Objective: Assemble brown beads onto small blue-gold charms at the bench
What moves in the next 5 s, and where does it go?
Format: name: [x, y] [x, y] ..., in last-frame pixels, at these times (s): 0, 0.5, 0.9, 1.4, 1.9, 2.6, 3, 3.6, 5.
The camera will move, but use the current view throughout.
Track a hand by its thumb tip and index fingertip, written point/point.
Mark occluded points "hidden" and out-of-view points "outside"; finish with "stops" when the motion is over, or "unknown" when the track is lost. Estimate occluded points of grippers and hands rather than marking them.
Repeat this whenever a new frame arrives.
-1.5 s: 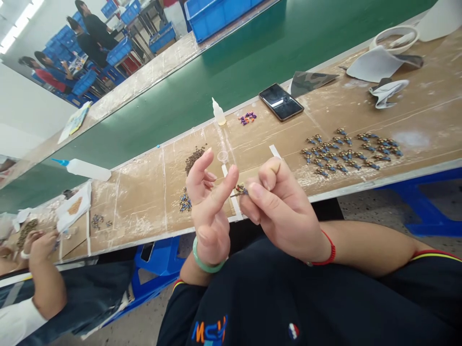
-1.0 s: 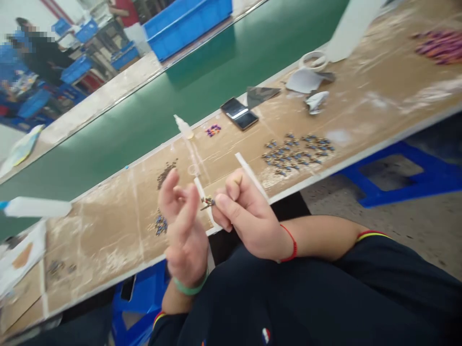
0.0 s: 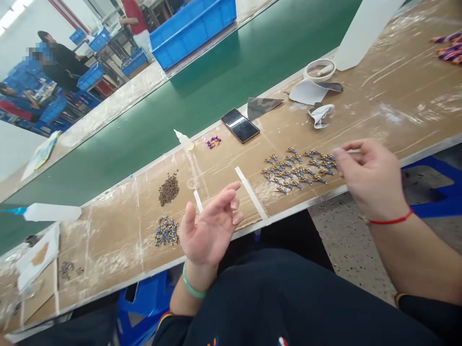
left hand: [183, 200]/[231, 193] [180, 235]/[236, 225] [184, 229]/[237, 212] [188, 242]/[231, 221] [188, 234]/[226, 218] [186, 227]/[225, 220] [194, 225]/[222, 217] [179, 230]/[207, 221] [183, 254]/[206, 227]

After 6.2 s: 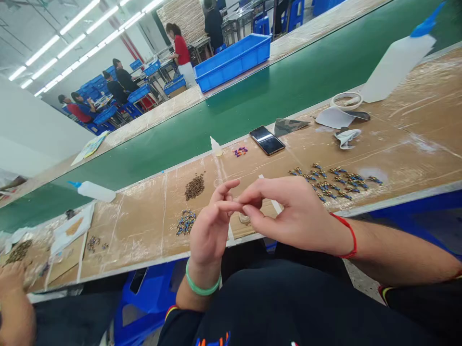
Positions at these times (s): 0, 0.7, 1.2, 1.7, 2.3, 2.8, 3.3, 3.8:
small blue-gold charm: hidden hidden [184, 210] [231, 218] stops
left hand: [217, 206]/[242, 210] [178, 220]/[177, 221] [185, 209]/[186, 210] [213, 207]/[213, 206] [195, 199]/[198, 201] [199, 202]/[202, 205] [189, 201]/[193, 202] [199, 209]/[201, 210]

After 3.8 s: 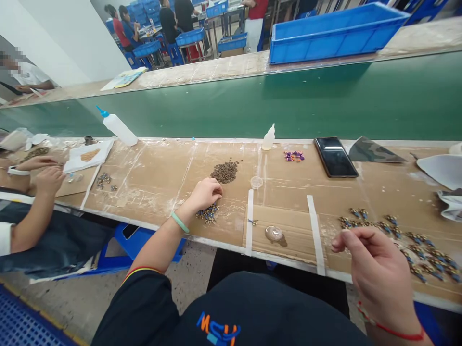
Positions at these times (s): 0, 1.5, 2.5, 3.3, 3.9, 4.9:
left hand: [219, 195]/[220, 197] [220, 193]/[219, 197] [282, 221]/[274, 220] [297, 233]/[285, 229] [293, 231]/[289, 224] [280, 223]/[267, 219]
right hand: [342, 231]/[343, 239] [327, 232]/[325, 244] [292, 226]/[278, 229] [291, 222]/[295, 209] [291, 218]/[289, 203] [292, 211]/[293, 201]

